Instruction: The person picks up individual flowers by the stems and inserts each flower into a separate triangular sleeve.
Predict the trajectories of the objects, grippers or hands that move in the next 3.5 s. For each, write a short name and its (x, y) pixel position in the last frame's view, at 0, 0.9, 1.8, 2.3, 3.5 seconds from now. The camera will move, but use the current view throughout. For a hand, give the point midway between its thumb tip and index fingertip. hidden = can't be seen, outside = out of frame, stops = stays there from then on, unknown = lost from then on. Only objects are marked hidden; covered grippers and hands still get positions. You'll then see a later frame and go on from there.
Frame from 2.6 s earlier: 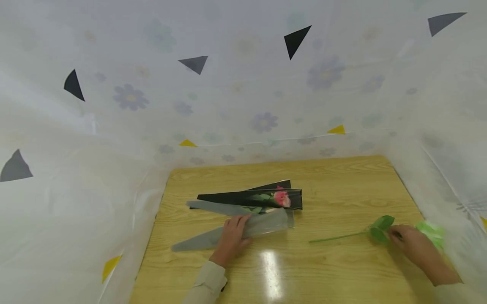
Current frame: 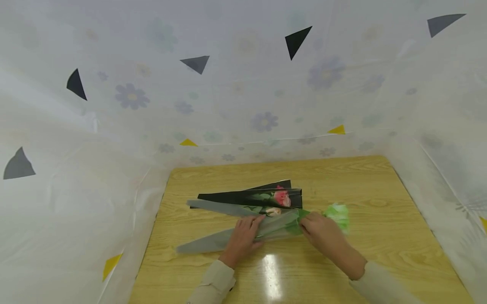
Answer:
light green rose with stem: (295, 222) (287, 219) (279, 222) (273, 226) (270, 237)
left hand: (267, 229) (261, 224) (266, 228) (270, 230) (276, 234)
right hand: (303, 227) (326, 208) (324, 212) (313, 214) (300, 231)

